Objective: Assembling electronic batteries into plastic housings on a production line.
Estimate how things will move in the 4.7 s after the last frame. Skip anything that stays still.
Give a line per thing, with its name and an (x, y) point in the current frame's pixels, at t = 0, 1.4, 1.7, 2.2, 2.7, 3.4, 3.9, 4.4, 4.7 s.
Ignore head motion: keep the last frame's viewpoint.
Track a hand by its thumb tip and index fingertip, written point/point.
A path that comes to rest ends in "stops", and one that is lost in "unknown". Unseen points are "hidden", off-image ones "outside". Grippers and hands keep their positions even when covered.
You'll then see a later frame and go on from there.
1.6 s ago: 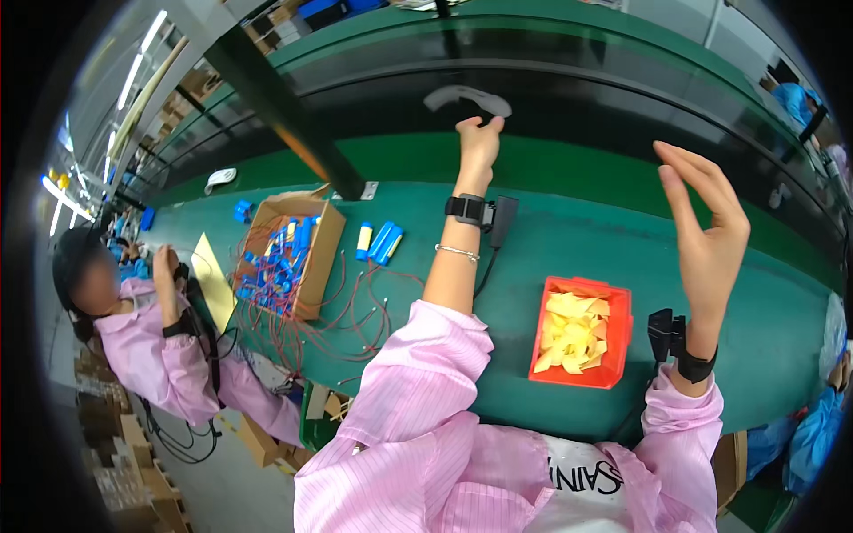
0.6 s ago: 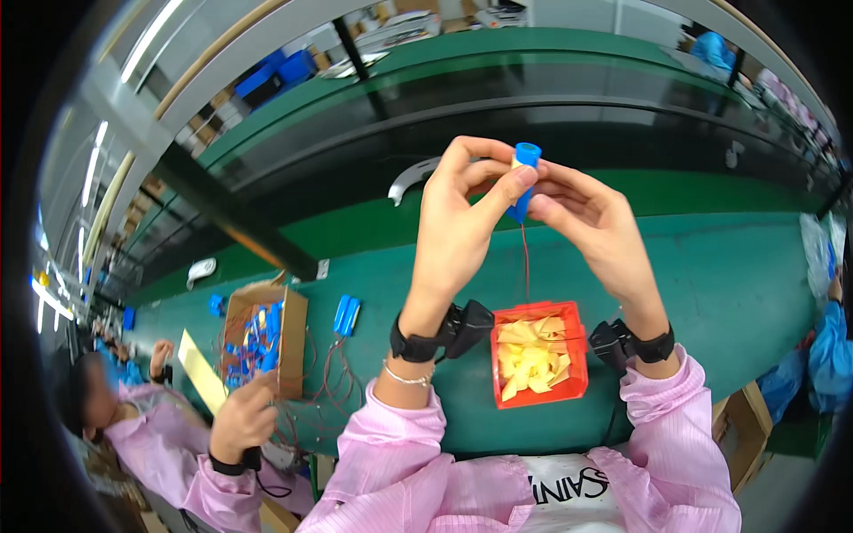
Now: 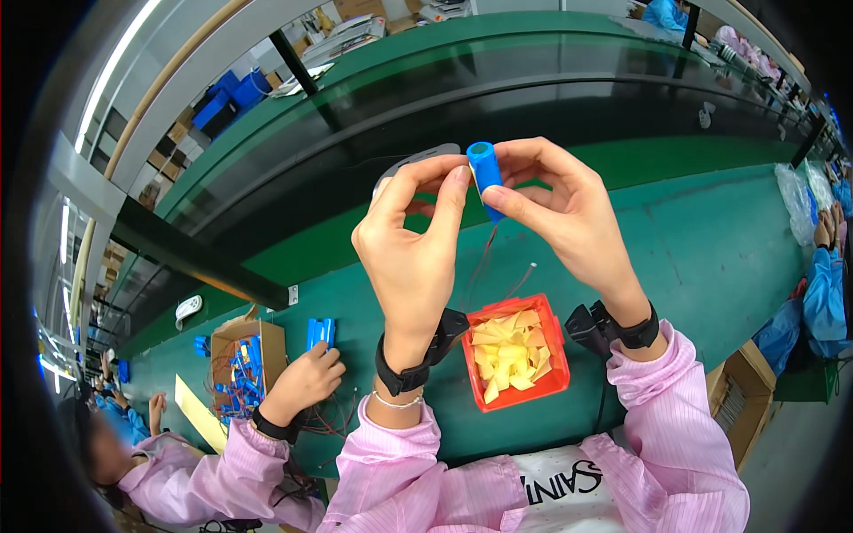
blue battery with wire: (486, 179) (478, 177) (468, 173) (592, 93) (587, 94) (589, 57) (707, 93) (656, 88) (615, 97)
yellow adhesive backing paper: (473, 175) (471, 176) (459, 179) (501, 312) hidden hidden hidden hidden hidden
white curved plastic housing: (188, 308) (188, 308) (188, 308) (188, 308) (188, 308) (235, 241) (408, 114) (576, 115) (562, 125)
left hand: (460, 176)/(456, 163) (460, 171)/(460, 171) (445, 171)/(450, 171) (515, 297)/(519, 275) (267, 226)/(243, 264) (240, 250)/(233, 248) (275, 187)/(284, 187) (347, 171)/(350, 171) (359, 155)/(359, 161)
right hand: (492, 197)/(486, 157) (496, 187)/(481, 155) (492, 208)/(478, 184) (630, 120)/(603, 98) (616, 125)/(601, 98) (585, 131)/(569, 113) (581, 131)/(563, 112) (553, 149)/(538, 120) (535, 159)/(524, 129)

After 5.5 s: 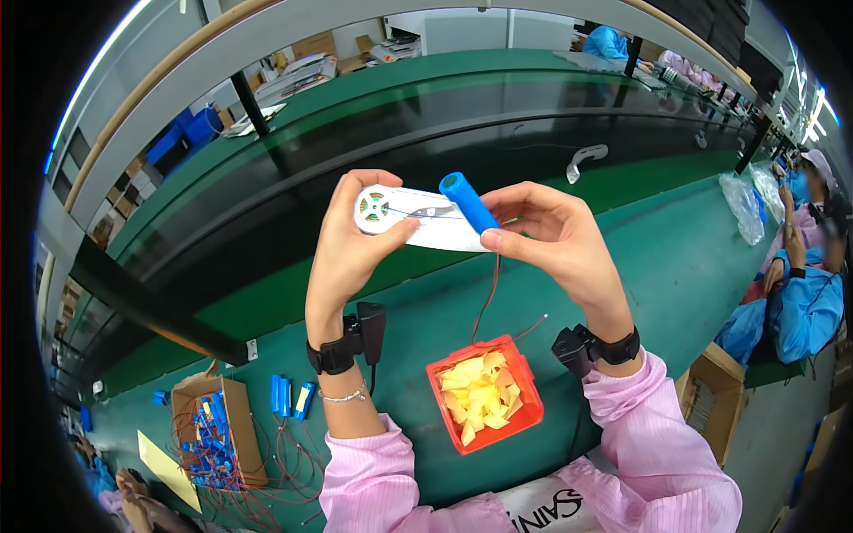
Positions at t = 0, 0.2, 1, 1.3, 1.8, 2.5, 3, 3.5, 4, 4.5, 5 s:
blue battery with wire: (469, 204) (478, 197) (455, 238) (455, 237) (450, 242) (438, 241) (442, 239) (441, 242) (313, 221) hidden hidden
white curved plastic housing: (426, 219) (451, 231) (446, 228) (431, 230) (440, 232) (434, 228) (432, 225) (429, 228) (308, 223) (329, 226) (329, 226)
blue battery with wire: hidden hidden hidden hidden (301, 393) (301, 393) (301, 393) (301, 393) (301, 393) (301, 393) (310, 339)
left hand: (416, 223)/(394, 185) (435, 241)/(418, 199) (427, 188)/(403, 206) (423, 190)/(397, 205) (425, 192)/(400, 208) (412, 187)/(393, 202) (418, 187)/(394, 199) (423, 191)/(400, 201) (302, 226)/(300, 225) (302, 316)/(292, 319) (304, 330)/(299, 314)
right hand: (486, 239)/(478, 206) (493, 232)/(484, 200) (478, 252)/(467, 225) (480, 249)/(471, 224) (475, 249)/(464, 226) (462, 261)/(453, 232) (454, 255)/(452, 227) (451, 258)/(450, 231) (490, 208)/(484, 161) (555, 215)/(538, 181) (538, 260)/(518, 221)

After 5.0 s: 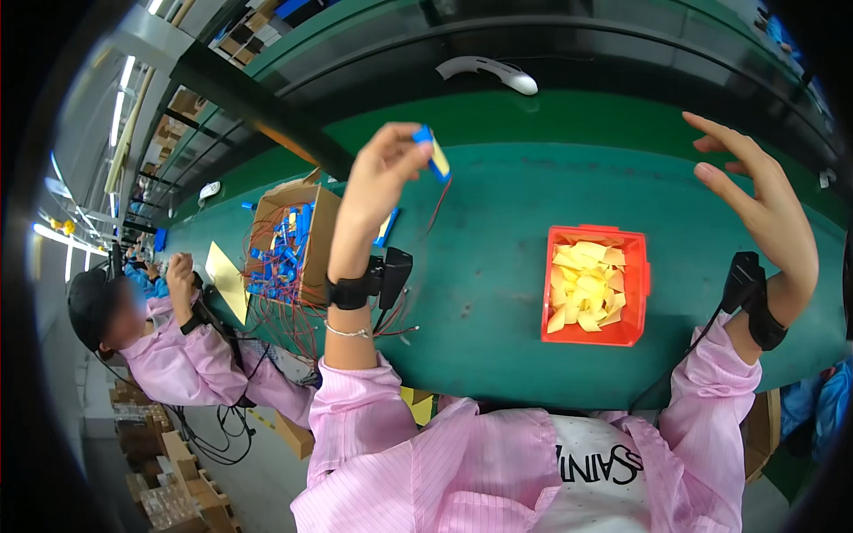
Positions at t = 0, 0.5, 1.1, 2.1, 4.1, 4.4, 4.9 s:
blue battery with wire: (433, 155) (668, 81) (675, 67) (673, 71) (663, 51) (656, 50) (646, 70)
yellow adhesive backing paper: (439, 157) (633, 105) (639, 79) hidden (626, 71) (626, 71) (624, 85)
left hand: (427, 149)/(426, 135) (631, 76)/(637, 47) (627, 77)/(622, 69) (628, 78)/(623, 70) (604, 46)/(609, 56) (632, 76)/(625, 80) (621, 89)/(609, 86)
right hand: (705, 166)/(694, 119) (664, 101)/(631, 60) (648, 101)/(640, 68) (647, 106)/(644, 75) (669, 103)/(641, 81) (667, 101)/(643, 78) (667, 103)/(642, 87)

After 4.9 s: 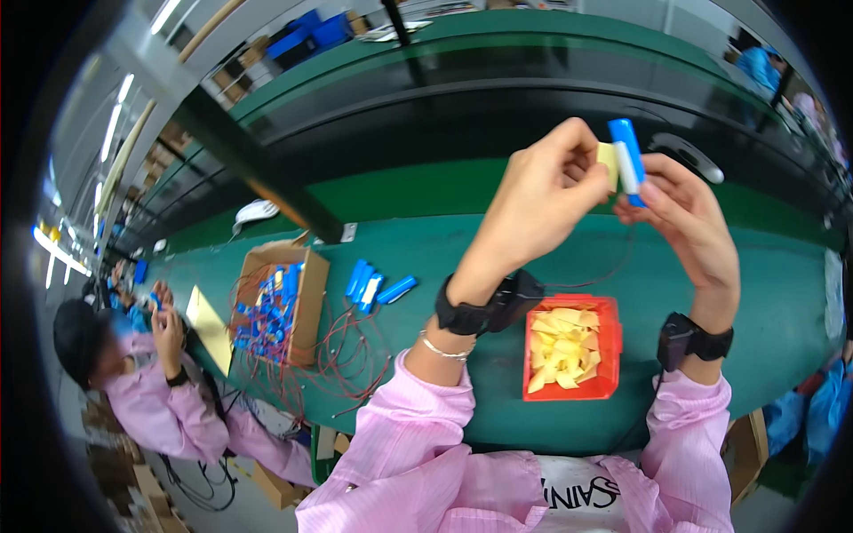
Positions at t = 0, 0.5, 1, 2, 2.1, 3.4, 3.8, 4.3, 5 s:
blue battery with wire: (629, 163) (760, 136) (770, 147) (754, 141) (753, 142) (594, 210) (593, 207) (581, 200) (584, 191)
white curved plastic housing: (256, 211) (256, 211) (267, 206) (514, 79) (538, 79) (613, 178) (619, 176) (615, 173) (601, 166)
left hand: (603, 171)/(593, 168) (584, 231)/(577, 206) (325, 172)/(326, 181) (476, 109)/(478, 107) (493, 108)/(493, 107) (573, 95)/(553, 156) (573, 98)/(554, 158) (554, 94)/(545, 149) (534, 78)/(544, 139)
right hand: (644, 183)/(622, 166) (770, 171)/(753, 142) (774, 174)/(763, 146) (761, 171)/(745, 141) (758, 171)/(742, 140) (619, 226)/(619, 205) (617, 219)/(615, 198) (610, 217)/(606, 192) (601, 232)/(610, 188)

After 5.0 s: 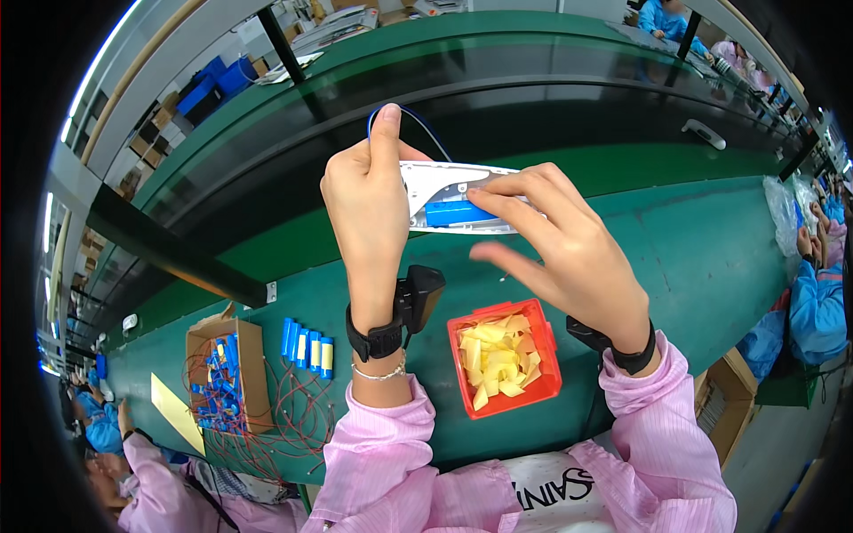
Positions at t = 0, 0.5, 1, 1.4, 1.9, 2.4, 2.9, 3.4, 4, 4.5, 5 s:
blue battery with wire: (461, 212) (458, 210) (469, 217) (472, 216) (494, 222) (471, 216) (472, 201) (350, 170) hidden hidden hidden
white curved plastic housing: (450, 195) (449, 192) (457, 197) (456, 196) (479, 201) (463, 194) (460, 183) (331, 174) (564, 129) stops
blue battery with wire: (327, 357) (327, 357) (327, 357) (327, 357) (327, 357) (327, 357) (327, 357) (327, 357) (323, 354) (267, 303) (540, 160)
yellow adhesive backing paper: (327, 357) (327, 357) (327, 357) (327, 357) (327, 357) (327, 357) (327, 357) (327, 357) (323, 355) (255, 301) (527, 162)
left hand: (388, 108)/(418, 164) (388, 106)/(417, 163) (398, 108)/(423, 166) (401, 107)/(425, 166) (430, 106)/(452, 168) (401, 109)/(433, 163) (408, 109)/(434, 160) (356, 180)/(337, 185) (337, 363)/(321, 364) (280, 294)/(297, 281) (503, 183)/(499, 165)
right hand: (491, 247)/(487, 202) (489, 236)/(480, 198) (503, 231)/(497, 198) (508, 233)/(497, 203) (518, 222)/(508, 198) (484, 240)/(466, 203) (485, 227)/(471, 190) (578, 161)/(565, 123) (627, 140)/(615, 105) (600, 164)/(580, 126) (524, 179)/(498, 137)

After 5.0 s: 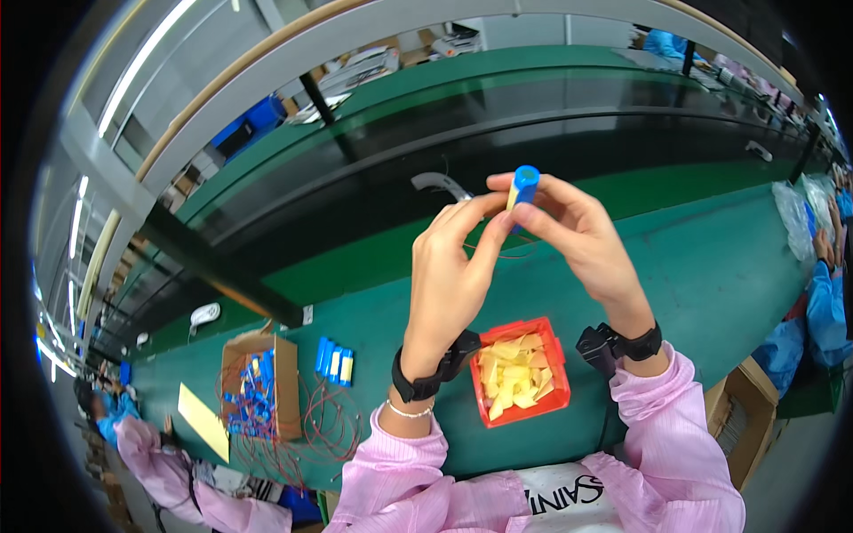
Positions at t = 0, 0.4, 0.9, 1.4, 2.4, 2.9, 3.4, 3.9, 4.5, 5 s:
blue battery with wire: (522, 195) (507, 207) (509, 206) (504, 208) (496, 205) (586, 145) (616, 124) (604, 129) (532, 167) (536, 240)
yellow adhesive backing paper: (512, 197) (495, 204) (498, 207) (493, 211) (484, 205) (484, 316) hidden hidden hidden hidden
white curved plastic housing: (204, 314) (204, 314) (204, 314) (204, 314) (204, 314) (204, 314) (204, 314) (263, 269) (451, 164) (508, 217)
left hand: (504, 216)/(501, 201) (489, 213)/(487, 203) (489, 217)/(486, 206) (485, 220)/(480, 213) (474, 205)/(473, 207) (497, 299)/(491, 290) (317, 246)/(296, 277) (285, 255)/(289, 267) (451, 169)/(455, 184) (485, 189)/(475, 214)
right hand: (518, 211)/(498, 178) (508, 226)/(498, 194) (507, 233)/(501, 196) (504, 236)/(499, 190) (509, 241)/(498, 209) (607, 173)/(585, 152) (637, 152)/(616, 132) (618, 156)/(603, 132) (554, 200)/(543, 168) (568, 230)/(557, 211)

